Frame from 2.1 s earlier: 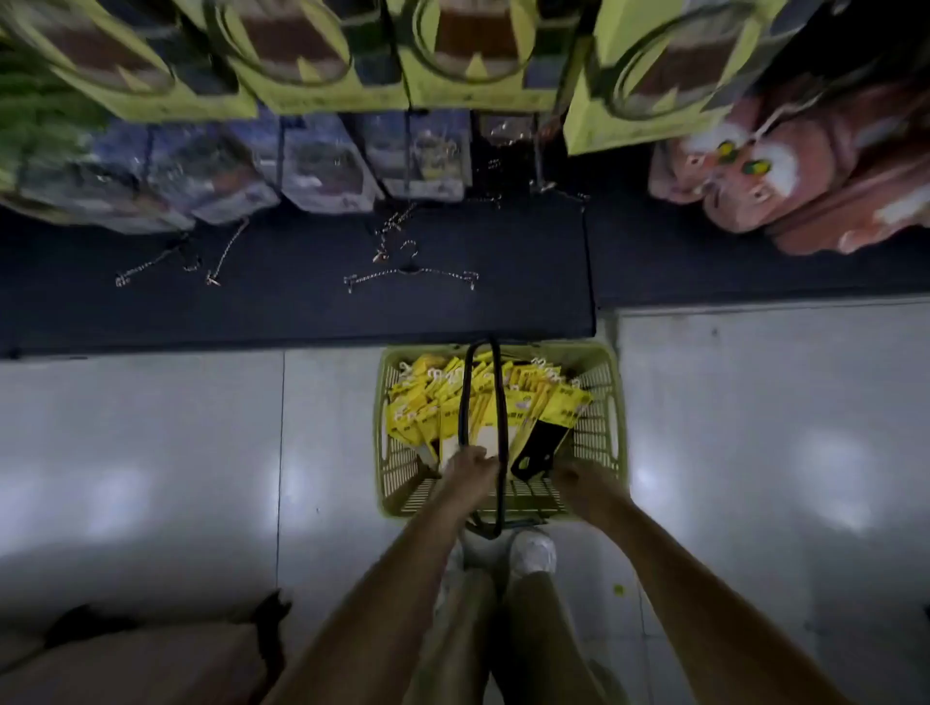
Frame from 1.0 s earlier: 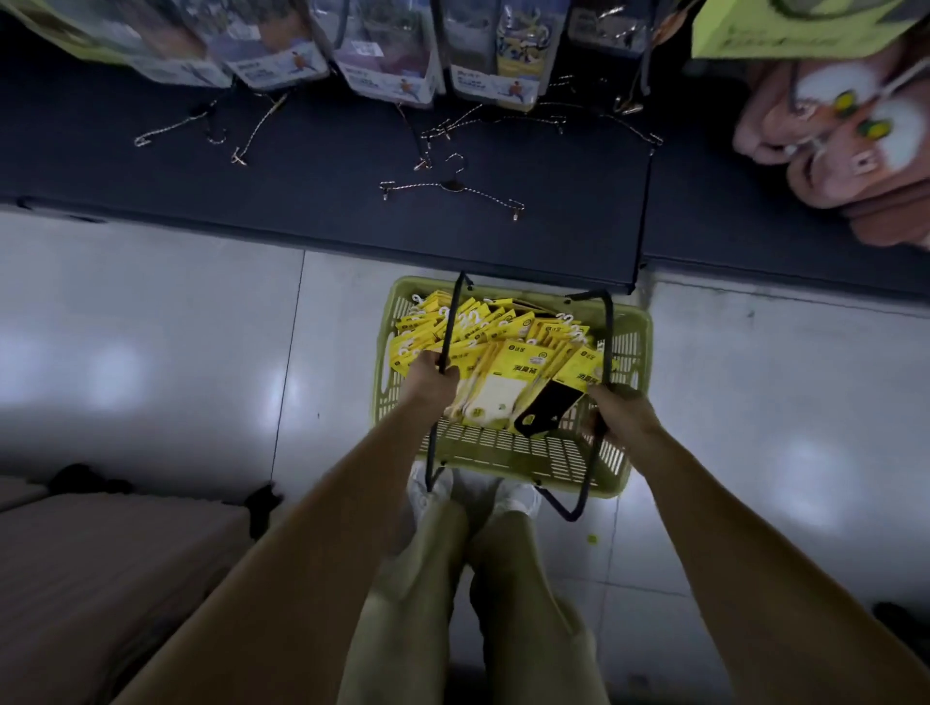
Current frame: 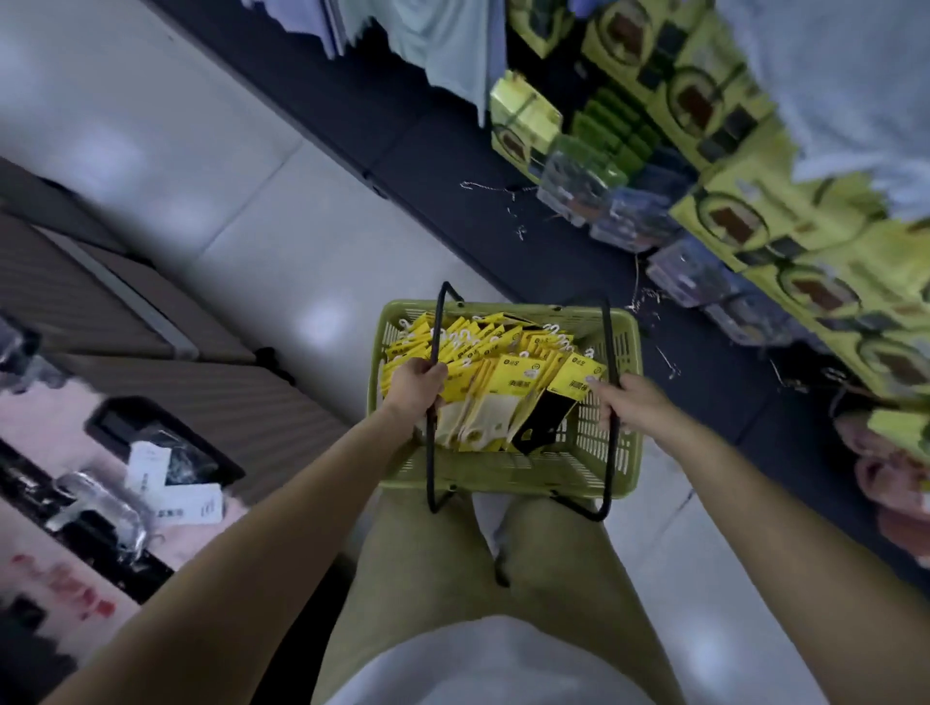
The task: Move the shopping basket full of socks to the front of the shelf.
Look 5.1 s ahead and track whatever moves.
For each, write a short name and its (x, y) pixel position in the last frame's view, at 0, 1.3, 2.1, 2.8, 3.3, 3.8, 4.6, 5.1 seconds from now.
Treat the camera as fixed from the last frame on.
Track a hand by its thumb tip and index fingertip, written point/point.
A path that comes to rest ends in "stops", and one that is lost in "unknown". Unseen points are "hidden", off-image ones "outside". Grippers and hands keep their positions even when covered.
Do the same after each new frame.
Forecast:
green shopping basket of socks: (504, 397) outside outside outside outside outside outside outside
left hand: (433, 360)/(435, 370) outside outside outside outside outside outside outside
right hand: (581, 371)/(591, 396) outside outside outside outside outside outside outside

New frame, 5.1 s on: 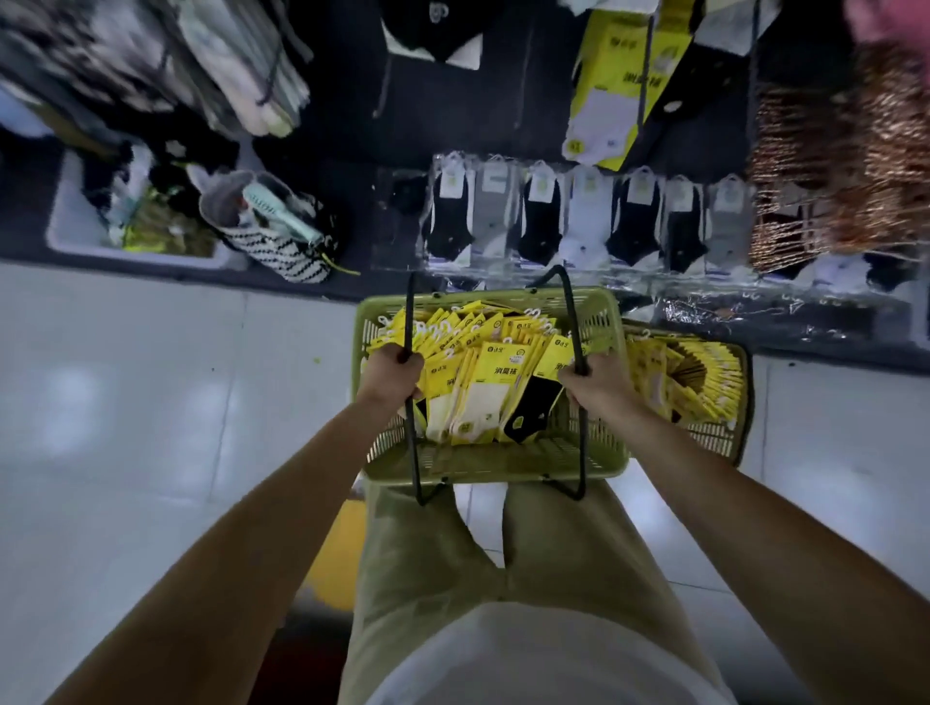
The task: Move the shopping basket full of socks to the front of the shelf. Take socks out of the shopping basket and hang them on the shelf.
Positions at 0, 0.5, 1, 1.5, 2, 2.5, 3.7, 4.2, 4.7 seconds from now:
green shopping basket of socks: (490, 387) (415, 372) (408, 370) (417, 375) stops
black ankle socks on yellow card: (541, 392) (541, 392) (541, 392) (541, 392) (541, 392) (541, 392) (470, 377) (471, 376) (427, 346)
left hand: (415, 356)/(413, 367) (336, 341)/(333, 345) (340, 342)/(339, 347) (344, 338)/(346, 340) (332, 361)/(325, 349) (377, 392)/(373, 367) (430, 356)/(430, 343) (424, 361)/(424, 343) (412, 340)/(410, 321)
right hand: (562, 374)/(571, 388) (489, 370)/(492, 378) (473, 366)/(472, 370) (489, 361)/(486, 363) (475, 398)/(497, 392) (439, 403)/(460, 387) (463, 357)/(472, 356) (463, 365)/(473, 361) (416, 337)/(419, 330)

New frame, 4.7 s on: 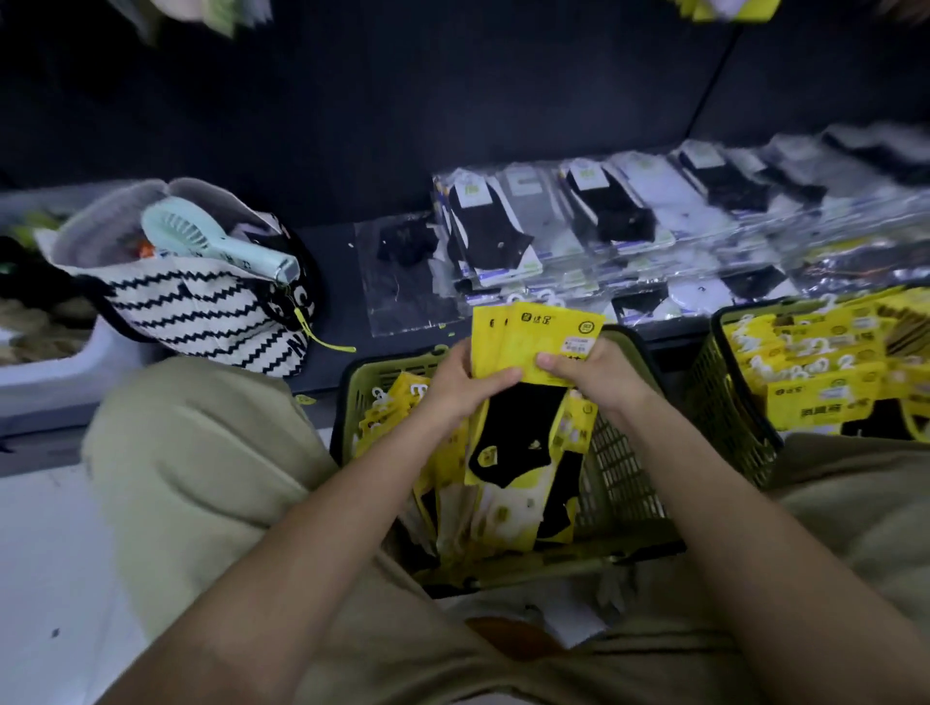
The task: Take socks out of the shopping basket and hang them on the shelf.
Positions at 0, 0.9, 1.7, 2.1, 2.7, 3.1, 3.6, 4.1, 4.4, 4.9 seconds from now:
black ankle socks on yellow card: (526, 400) (433, 154) outside outside outside outside hidden hidden hidden hidden
lilac socks on yellow card: hidden (338, 160) (274, 30) (221, 0) outside (255, 2) outside outside outside outside
left hand: (518, 371)/(500, 341) (369, 54)/(355, 47) outside outside outside outside outside outside outside outside
right hand: (528, 359)/(531, 343) (437, 56)/(439, 28) outside outside outside outside outside outside outside outside

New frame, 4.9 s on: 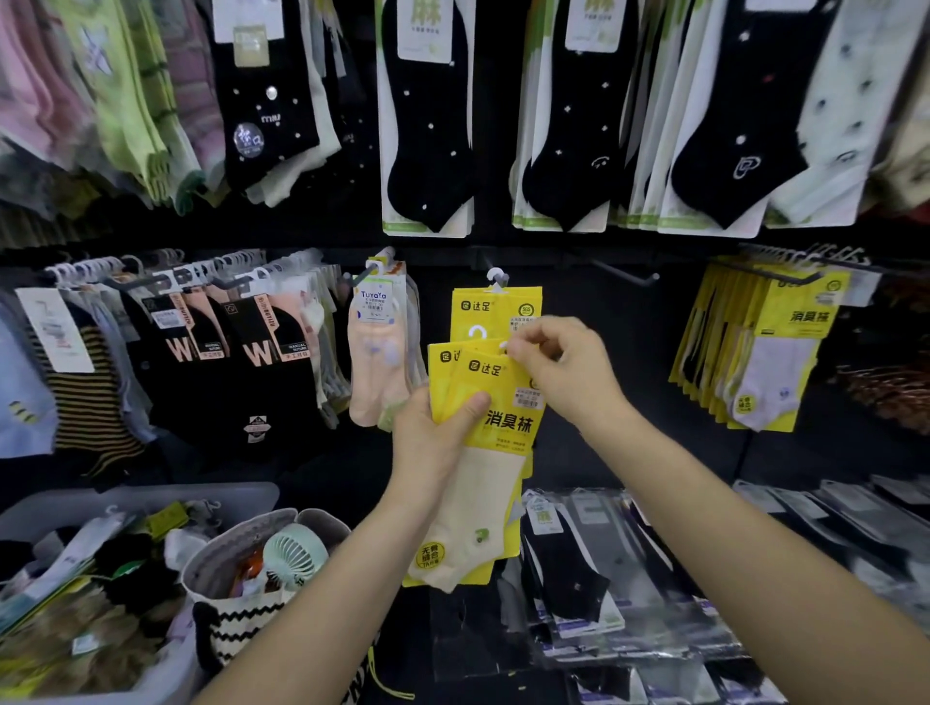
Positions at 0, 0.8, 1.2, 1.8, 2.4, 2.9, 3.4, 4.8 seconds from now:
cream socks on yellow card: (477, 465) (496, 395) (499, 325) hidden hidden hidden hidden hidden
grey socks on yellow card: hidden (387, 450) (466, 464) (486, 400) stops
left hand: (483, 391)/(477, 381) (368, 383)/(369, 384) (481, 398)/(487, 395) (456, 357)/(464, 371) (484, 549)/(481, 548) outside outside outside
right hand: (505, 342)/(505, 349) (505, 269)/(498, 274) (490, 341)/(485, 352) (499, 268)/(498, 278) (581, 509)/(580, 501) outside outside outside

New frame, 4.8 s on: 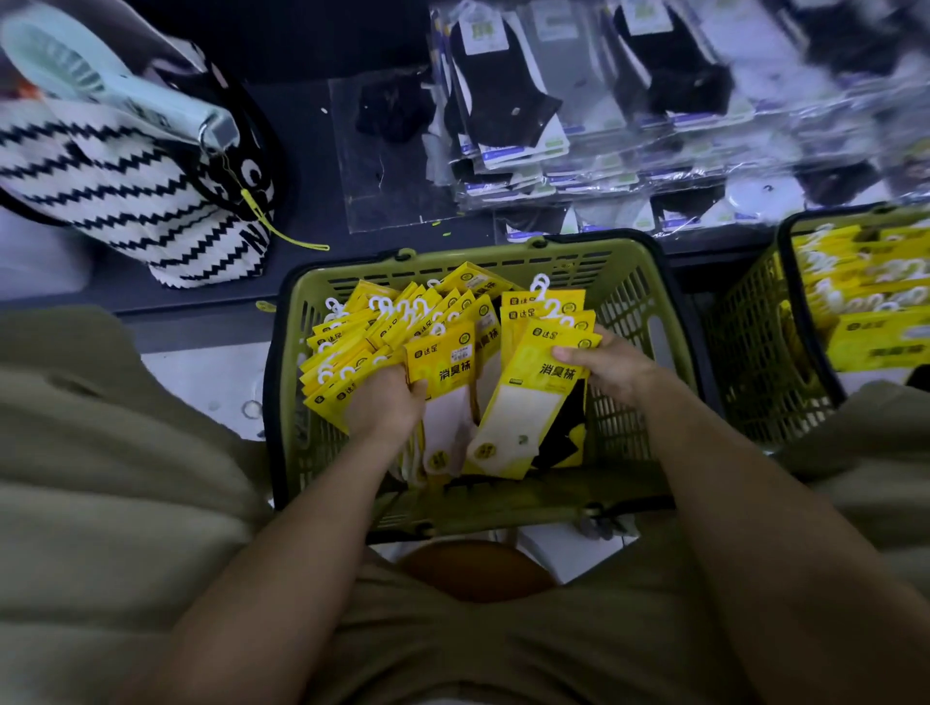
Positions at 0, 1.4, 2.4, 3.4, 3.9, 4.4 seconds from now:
cream socks on yellow card: (532, 400) (409, 134) hidden hidden hidden hidden
left hand: (424, 376)/(406, 394) outside unknown
right hand: (547, 355)/(548, 331) outside unknown

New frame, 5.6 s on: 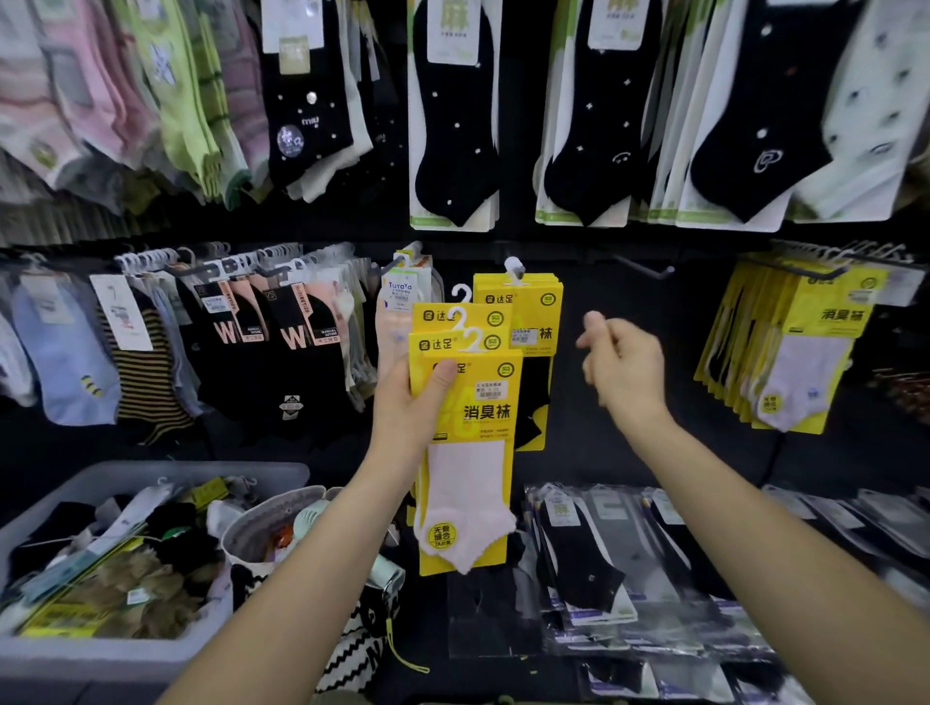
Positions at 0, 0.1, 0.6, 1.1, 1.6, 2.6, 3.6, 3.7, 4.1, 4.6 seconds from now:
pale pink socks on yellow card: (465, 459) (482, 461) (527, 430) (519, 389) (516, 375) (514, 304) hidden hidden hidden hidden
white butterfly socks on yellow card: hidden hidden (452, 439) (417, 431) (416, 443) (523, 471) (488, 464) (492, 471) (466, 465) (515, 483)
long black socks on yellow card: hidden hidden hidden hidden hidden (524, 342) (542, 404) (547, 407) (528, 384) (514, 330)
left hand: (447, 357)/(449, 349) (465, 358)/(467, 348) (436, 353)/(444, 347) (381, 358)/(390, 358) (383, 363)/(392, 363) (497, 380)/(506, 376) (466, 374)/(480, 382) (470, 376)/(483, 385) (442, 374)/(470, 373) (498, 383)/(509, 383)
right hand: (593, 311)/(581, 344) (552, 333)/(554, 365) (561, 331)/(562, 339) (552, 291)/(551, 300) (543, 296)/(550, 301) (586, 289)/(562, 318) (562, 285)/(549, 318) (571, 284)/(559, 319) (549, 263)/(542, 296) (588, 293)/(578, 310)

